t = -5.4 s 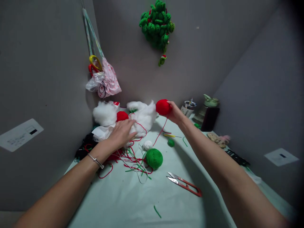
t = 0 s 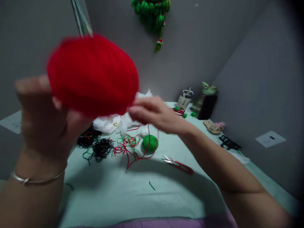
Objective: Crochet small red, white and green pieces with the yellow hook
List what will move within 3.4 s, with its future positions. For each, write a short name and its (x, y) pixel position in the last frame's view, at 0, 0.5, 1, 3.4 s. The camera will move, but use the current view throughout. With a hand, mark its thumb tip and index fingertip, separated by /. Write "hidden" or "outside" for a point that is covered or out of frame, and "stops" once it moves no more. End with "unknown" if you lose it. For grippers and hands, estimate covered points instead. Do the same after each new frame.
right hand: (129, 109)/(143, 123) (128, 107)/(139, 121) (118, 126)/(137, 133) (114, 70)/(114, 75)

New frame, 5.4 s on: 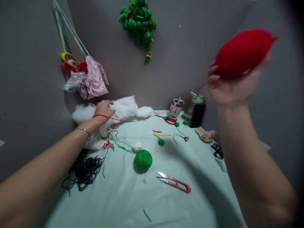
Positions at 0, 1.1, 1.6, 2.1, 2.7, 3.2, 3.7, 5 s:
red yarn ball: (243, 54) (155, 116) stops
oval green yarn ball: hidden hidden (121, 106) (121, 106) (121, 106) (121, 104) (124, 100) (119, 99)
white fiber stuffing: (123, 110) hidden (121, 119) (129, 114) (132, 117) (126, 120) stops
right hand: (273, 51)/(213, 82) (122, 97)/(122, 91) (119, 110)/(120, 106) (129, 102)/(130, 100) (147, 122)/(145, 126) (123, 109)/(123, 106) (128, 98)/(127, 97) (122, 93)/(136, 101)

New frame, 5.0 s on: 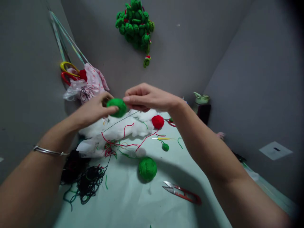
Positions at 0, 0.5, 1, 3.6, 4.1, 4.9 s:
round green yarn ball: (147, 169) (147, 169) (147, 169) (147, 169) (147, 169) (170, 152)
oval green yarn ball: (116, 107) hidden hidden (75, 62) (74, 64) (73, 69)
right hand: (119, 101)/(134, 109) (125, 75)/(139, 96) (123, 90)/(137, 108) (86, 82)/(83, 85) (142, 97)/(133, 91) (172, 158)/(164, 149)

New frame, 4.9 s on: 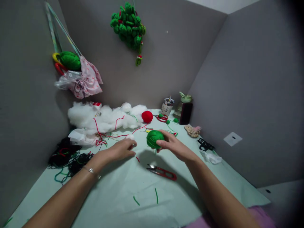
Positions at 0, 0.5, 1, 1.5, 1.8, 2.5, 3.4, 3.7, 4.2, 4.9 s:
round green yarn ball: (155, 139) (136, 149) (123, 146) (122, 144) (120, 141) (105, 140) (80, 125) (81, 125) (95, 131) (105, 138)
red yarn strand: (97, 129) (97, 129) (97, 129) (100, 125) (129, 105) (135, 172) (136, 166) stops
left hand: (138, 150)/(138, 146) (137, 154)/(138, 141) (126, 151)/(127, 141) (127, 157)/(135, 147) (119, 148)/(126, 140) (136, 171)/(125, 187) (76, 124)/(77, 124) (75, 124)/(80, 123) (92, 128)/(93, 125) (111, 140)/(110, 132)
right hand: (154, 141)/(150, 136) (138, 140)/(137, 150) (120, 128)/(120, 123) (95, 113)/(99, 110) (141, 85)/(138, 90) (151, 217)/(145, 219) (122, 155)/(121, 155) (94, 144)/(96, 137) (144, 148)/(148, 150) (163, 153)/(161, 157)

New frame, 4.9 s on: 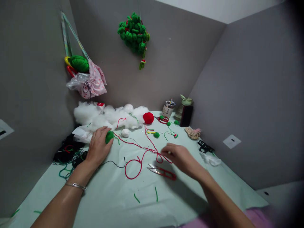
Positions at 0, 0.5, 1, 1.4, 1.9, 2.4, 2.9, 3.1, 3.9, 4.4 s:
round green yarn ball: (109, 137) (107, 141) (111, 138) (109, 133) (103, 133) hidden hidden hidden (133, 147) (133, 147)
red yarn strand: (138, 163) (138, 163) (138, 163) (138, 163) (138, 163) (137, 164) (136, 159) (138, 158) (142, 154) (142, 150)
left hand: (114, 139)/(114, 131) (129, 145)/(131, 145) (116, 142)/(114, 132) (102, 127)/(115, 129) (103, 133)/(103, 130) unknown
right hand: (164, 153)/(161, 157) (145, 154)/(143, 156) (126, 147)/(121, 137) (138, 146)/(136, 154) (161, 136)/(157, 138) (142, 160)/(140, 163) (137, 174)/(138, 176) (140, 162)/(142, 164) (140, 158)/(141, 157) (142, 151)/(142, 155)

